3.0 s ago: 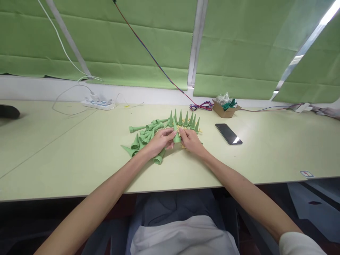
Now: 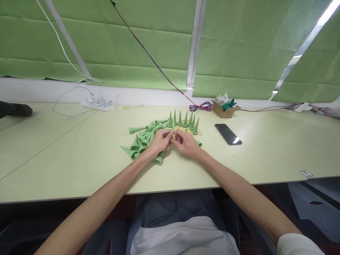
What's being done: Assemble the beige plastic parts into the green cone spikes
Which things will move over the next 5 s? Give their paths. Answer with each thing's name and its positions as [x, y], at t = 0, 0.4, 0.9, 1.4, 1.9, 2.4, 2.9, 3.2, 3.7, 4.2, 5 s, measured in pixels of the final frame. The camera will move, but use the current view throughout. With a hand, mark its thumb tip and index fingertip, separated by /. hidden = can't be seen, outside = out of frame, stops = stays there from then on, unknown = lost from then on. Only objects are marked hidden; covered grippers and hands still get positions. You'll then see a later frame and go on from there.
green plastic cone spike: hidden [171, 136] [172, 146] stops
left hand: [179, 130]/[175, 139] [175, 129]/[173, 134] [175, 139]/[177, 136] [174, 138]/[175, 141] [170, 131]/[172, 132] [168, 133]/[170, 131] [169, 133]/[171, 132] [169, 134]/[171, 133] [170, 135]/[172, 134] [170, 135]/[172, 135] [173, 132]/[173, 138]
right hand: [172, 141]/[178, 141] [174, 132]/[178, 137] [185, 123]/[182, 133] [178, 131]/[182, 139] [181, 133]/[179, 134] [181, 137]/[178, 136] [181, 139]/[179, 139] [180, 141]/[180, 141] [180, 140]/[180, 142] [179, 139]/[179, 140] [176, 136]/[175, 137]

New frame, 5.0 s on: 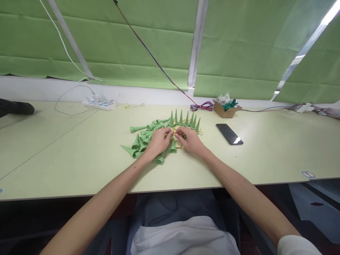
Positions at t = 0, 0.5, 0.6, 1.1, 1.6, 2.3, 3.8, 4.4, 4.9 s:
green plastic cone spike: [173, 146] [173, 146] [173, 146] [174, 145] [175, 143] [175, 142] [172, 134] [172, 134] [170, 130]
left hand: [173, 132]/[174, 138] [173, 131]/[173, 137] [173, 131]/[173, 135] [178, 139]/[176, 143] [179, 142]/[175, 149] [178, 142]/[174, 148] [172, 128]/[173, 129] [174, 129]/[175, 129] [174, 127]/[171, 123]
right hand: [177, 135]/[175, 137] [176, 135]/[176, 137] [177, 134]/[176, 137] [181, 132]/[180, 136] [180, 133]/[180, 136] [180, 134]/[180, 137] [181, 128]/[181, 132] [178, 131]/[177, 134] [177, 131]/[177, 134]

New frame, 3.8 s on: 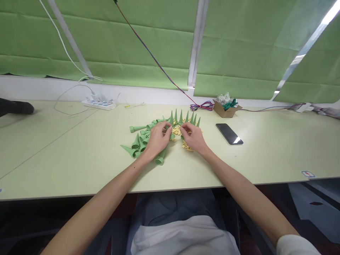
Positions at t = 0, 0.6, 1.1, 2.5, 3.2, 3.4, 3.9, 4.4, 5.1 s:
green plastic cone spike: [172, 134] [172, 134] [170, 129] stops
small beige plastic part: [179, 127] [177, 130] [176, 130] [176, 131] [175, 131] [175, 132] [175, 134] stops
left hand: [172, 127]/[173, 129] [174, 129]/[176, 129] [174, 127]/[171, 123] [179, 128]/[174, 132] [177, 126]/[173, 131] [178, 127]/[173, 132] [178, 128]/[174, 133] stops
right hand: [181, 128]/[181, 132] [178, 131]/[177, 134] [177, 131]/[177, 133] [176, 130]/[178, 136] [175, 134]/[175, 132] [175, 134]/[175, 133] [176, 135]/[177, 136] [175, 136]/[178, 138] [177, 132]/[182, 142]

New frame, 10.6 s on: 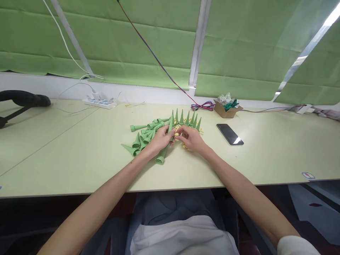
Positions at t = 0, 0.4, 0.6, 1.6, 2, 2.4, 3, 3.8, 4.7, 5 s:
green plastic cone spike: [171, 127] [171, 127] [171, 127] [172, 127] [171, 128] [175, 135] [183, 137] stops
left hand: [180, 129]/[175, 134] [181, 129]/[176, 134] [182, 130]/[176, 135] [182, 131]/[175, 135] [176, 130]/[174, 134] [179, 136]/[180, 137] [178, 136]/[178, 138] [194, 131]/[186, 134] [184, 134]/[177, 140] [170, 127]/[170, 131]
right hand: [175, 137]/[177, 136] [176, 137]/[179, 139] [176, 137]/[179, 139] [176, 136]/[178, 141] [181, 126]/[180, 132] [179, 128]/[179, 132] [189, 111]/[191, 118] [185, 109]/[185, 114] [183, 115]/[182, 116] [182, 115]/[181, 115]

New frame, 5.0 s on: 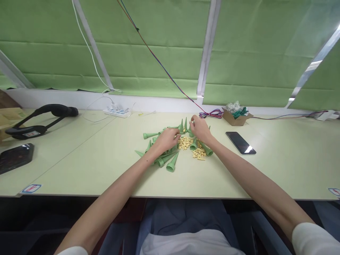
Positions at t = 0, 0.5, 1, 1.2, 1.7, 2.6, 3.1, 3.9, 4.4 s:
green plastic cone spike: hidden hidden hidden [178, 123] [185, 124] [185, 131] [184, 132] [184, 138] [182, 155]
left hand: [180, 135]/[180, 138] [175, 132]/[177, 130] [175, 132]/[177, 128] [174, 128]/[175, 125] [182, 133]/[181, 127] [188, 138]/[191, 125] [184, 138]/[187, 128] [187, 143]/[186, 137] [187, 146]/[181, 149]
right hand: [191, 123]/[190, 122] [186, 136]/[188, 141] [185, 138]/[187, 143] [185, 138]/[186, 143] [188, 130]/[187, 124] [189, 132]/[185, 127] [190, 129]/[188, 127] [189, 140]/[186, 139] [188, 140]/[185, 141]

